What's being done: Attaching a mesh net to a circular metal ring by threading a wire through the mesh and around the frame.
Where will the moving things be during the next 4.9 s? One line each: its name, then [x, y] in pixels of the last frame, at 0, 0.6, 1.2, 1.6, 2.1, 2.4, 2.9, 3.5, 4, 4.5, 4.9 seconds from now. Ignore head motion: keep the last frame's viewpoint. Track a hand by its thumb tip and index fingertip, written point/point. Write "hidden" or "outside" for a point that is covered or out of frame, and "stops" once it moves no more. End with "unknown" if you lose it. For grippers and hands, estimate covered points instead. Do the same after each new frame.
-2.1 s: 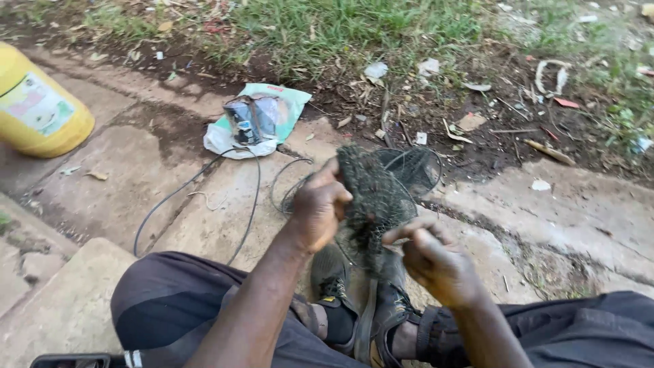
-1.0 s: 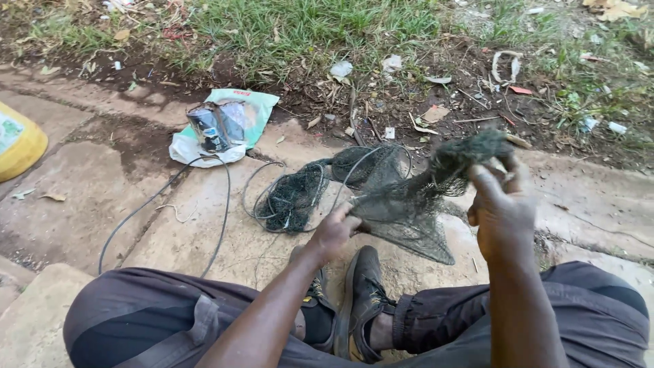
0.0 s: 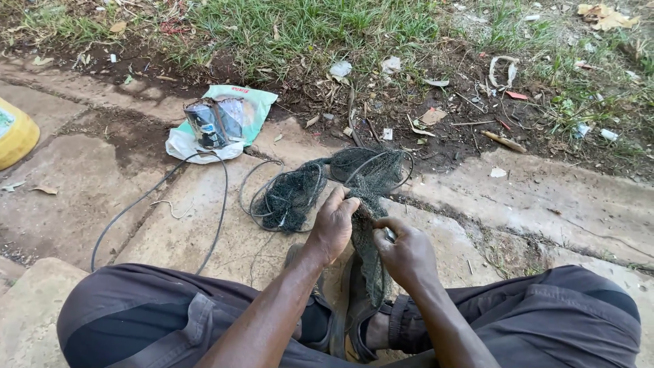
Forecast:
dark green mesh net: [370, 225] [366, 221] [367, 216] [366, 221] [365, 226] [366, 221] [356, 212] [336, 231] [328, 231] [337, 233] [342, 203]
coiled grey wire ring: hidden hidden [385, 251] [367, 226] [367, 215] [369, 214] [342, 239] [321, 263] [362, 207] [357, 232] [403, 226]
small yellowish metal blade: [389, 234] [396, 232] [403, 230] [394, 240] [405, 225] [385, 237] [356, 254] [374, 243] [390, 233] [374, 236] [499, 220]
left hand: [361, 197]/[364, 200] [345, 192]/[349, 195] [367, 223]/[362, 201] [345, 214]/[349, 207] [343, 212]/[337, 198] [335, 218]/[342, 204] [326, 236]/[328, 226] [288, 223]/[285, 212] [312, 221]/[314, 208] [308, 226]/[321, 220] [300, 209]/[301, 209]
right hand: [375, 235]/[373, 227] [375, 238]/[376, 243] [380, 234]/[377, 229] [368, 244]/[364, 241] [384, 229]/[373, 232] [379, 221]/[378, 233] [335, 258]/[346, 256] [319, 279]/[327, 297] [364, 230]/[365, 231] [360, 236]/[353, 226] [472, 208]/[473, 185]

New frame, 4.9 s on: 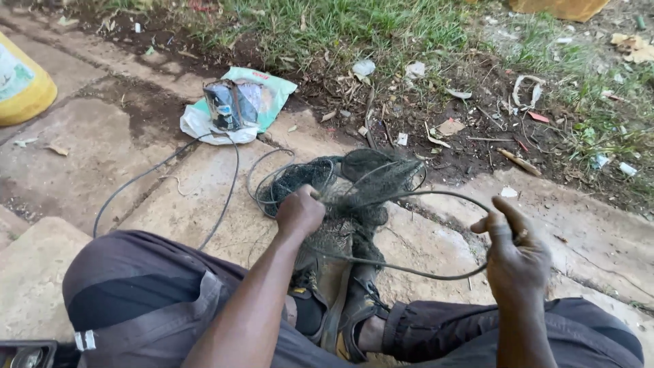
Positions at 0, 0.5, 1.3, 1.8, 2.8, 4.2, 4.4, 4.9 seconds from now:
dark green mesh net: [358, 199] [381, 207] [362, 199] [371, 218] [367, 214] [383, 199] [383, 204] [364, 210]
coiled grey wire ring: [419, 230] [427, 224] [370, 225] [417, 261] [483, 228] [406, 253] [408, 257] [413, 243]
small yellowish metal blade: [521, 235] [529, 239] [384, 236] [463, 236] hidden [447, 241] [439, 241] [452, 239]
left hand: [315, 200]/[315, 201] [321, 225]/[314, 232] [339, 186]/[336, 185] [357, 200]/[359, 195] [364, 221]/[360, 214] [340, 197]/[351, 181] [384, 238]/[378, 189] [327, 176]/[324, 178]
right hand: [495, 220]/[498, 197] [517, 212]/[511, 200] [364, 235]/[369, 217] [439, 228]/[433, 219] [615, 219]/[602, 228] [424, 223]/[429, 238] [413, 227]/[423, 241] [425, 241]/[436, 234]

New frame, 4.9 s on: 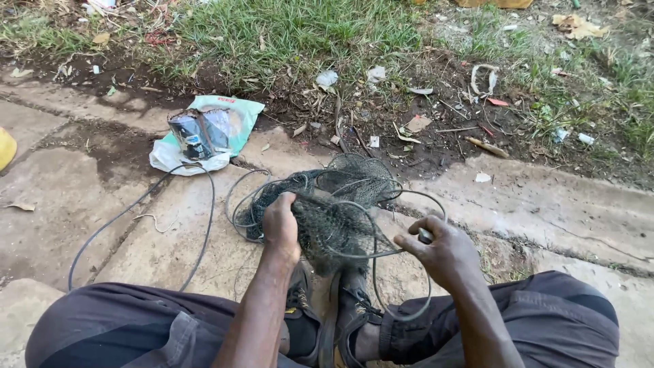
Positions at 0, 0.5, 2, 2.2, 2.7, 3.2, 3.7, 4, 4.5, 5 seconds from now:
dark green mesh net: [337, 220] [342, 221] [352, 212] [357, 197] [360, 199] [364, 198] [351, 205] [352, 203] [362, 197] [353, 203]
coiled grey wire ring: [388, 245] [371, 264] [393, 258] [391, 258] [384, 256] [387, 252] [358, 258] [358, 266] [352, 259] [359, 260]
small yellowish metal blade: [424, 236] [386, 249] [402, 236] [407, 237] [412, 237] [417, 236] [366, 266] [361, 275] [374, 261] [372, 263]
left hand: [294, 191]/[293, 193] [312, 200]/[314, 192] [339, 208]/[339, 205] [361, 243]/[360, 236] [360, 231]/[349, 217] [364, 236]/[366, 244] [346, 229]/[348, 231] [330, 217]/[338, 225] [350, 236]/[357, 218] [357, 236]/[357, 227]
right hand: [399, 242]/[410, 234] [370, 255]/[362, 239] [378, 237]/[375, 230] [384, 233]/[386, 227] [397, 226]/[394, 218] [398, 231]/[401, 222] [353, 260]/[357, 255] [345, 271]/[353, 272] [350, 257]/[347, 251] [371, 250]/[358, 245]

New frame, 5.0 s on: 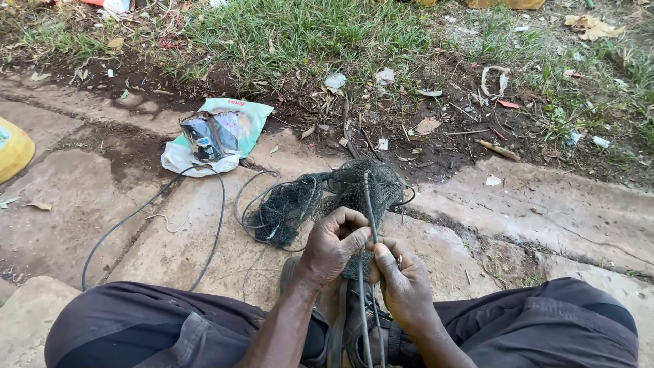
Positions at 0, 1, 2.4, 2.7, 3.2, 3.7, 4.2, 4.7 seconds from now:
dark green mesh net: [363, 204] [368, 208] [370, 222] [367, 237] [362, 254] [363, 273] [357, 271] [354, 277]
coiled grey wire ring: [368, 261] [359, 258] [345, 272] [333, 277] [299, 238] [297, 237] [279, 230] [281, 232]
small yellowish metal blade: [380, 264] [375, 268] [364, 243] [380, 238] [386, 239] [383, 252] [368, 257] [361, 260]
left hand: [366, 237]/[367, 228] [341, 229]/[345, 223] [320, 248]/[326, 244] [326, 268]/[331, 269] [323, 237]/[312, 243] [362, 247]/[362, 248] [350, 241]/[348, 252] [347, 238]/[354, 249]
right hand: [379, 251]/[367, 246] [352, 272]/[357, 276] [365, 257]/[364, 249] [381, 246]/[382, 237] [388, 252]/[384, 251] [385, 263]/[381, 259] [373, 270]/[371, 261] [367, 278]/[368, 265]

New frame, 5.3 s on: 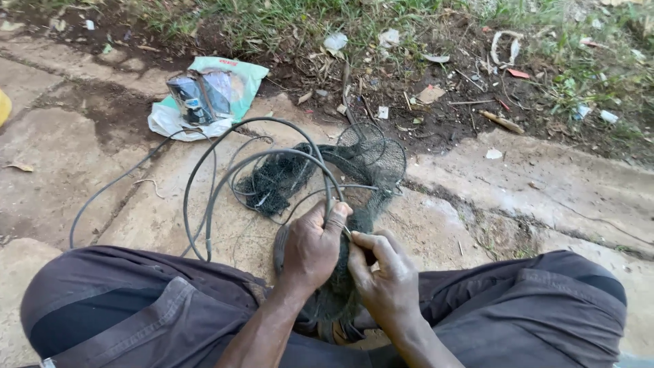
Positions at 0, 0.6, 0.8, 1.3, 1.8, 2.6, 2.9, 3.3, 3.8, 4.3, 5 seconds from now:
dark green mesh net: [353, 240] [351, 252] [351, 254] [361, 258] [364, 242] [359, 255] [357, 255] [359, 247] [368, 232] [345, 244] [361, 243]
coiled grey wire ring: [268, 199] [258, 203] [271, 210] [284, 207] [256, 234] [286, 210] [293, 210] [280, 200] [250, 205] [223, 193] [233, 217]
small yellowish metal blade: [347, 233] [359, 241] [375, 232] [378, 235] [403, 222] [368, 236] [365, 240] [356, 244] hidden hidden [379, 232]
left hand: [340, 210]/[349, 216] [332, 206]/[345, 214] [333, 208]/[347, 211] [355, 239]/[359, 228] [353, 241]/[350, 240] [348, 227]/[341, 254] [352, 223]/[340, 256] [355, 225]/[359, 218] [353, 225]/[351, 219] [314, 200]/[323, 193] [339, 226]/[344, 222]
right hand: [354, 252]/[356, 242] [365, 258]/[363, 247] [381, 249]/[381, 227] [384, 246]/[383, 240] [412, 238]/[414, 229] [375, 257]/[377, 248] [372, 261]/[374, 253] [361, 260]/[365, 255] [354, 270]/[355, 259] [371, 281]/[372, 265] [395, 251]/[395, 217]

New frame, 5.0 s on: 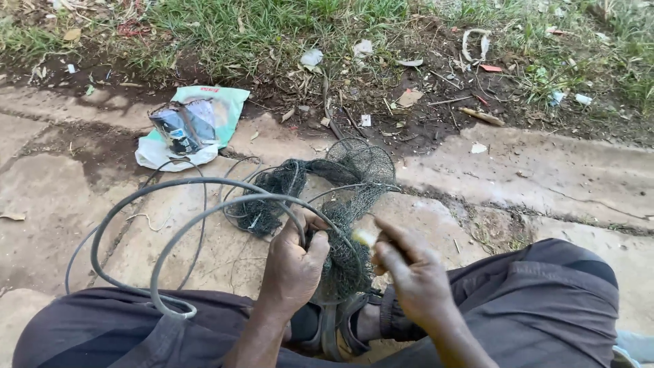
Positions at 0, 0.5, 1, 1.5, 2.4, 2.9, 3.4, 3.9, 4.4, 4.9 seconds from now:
dark green mesh net: [345, 250] [345, 238] [353, 275] [354, 274] [349, 275] [342, 278] [335, 290] [354, 287] stops
coiled grey wire ring: [215, 240] [220, 252] [254, 234] [251, 237] [263, 233] [257, 229] [258, 233] [289, 234] [287, 233] [290, 237]
small yellowish metal blade: [364, 237] [366, 246] [385, 243] [382, 243] [356, 241] [351, 245] [350, 253] [382, 225] [364, 249] [363, 247]
left hand: [322, 237]/[326, 232] [333, 243]/[341, 222] [339, 243]/[339, 238] [337, 242]/[344, 230] [335, 247]/[348, 232] [334, 252]/[348, 239] [331, 253]/[344, 235] [345, 257]/[357, 242] [346, 250]/[356, 236] [355, 257]/[363, 237]
right hand: [380, 254]/[378, 220] [353, 259]/[349, 245] [371, 255]/[365, 255] [385, 253]/[377, 252] [363, 262]/[362, 245] [357, 269]/[356, 253] [354, 274]/[357, 260] [390, 232]/[383, 227] [378, 260]/[379, 238] [372, 265]/[373, 251]

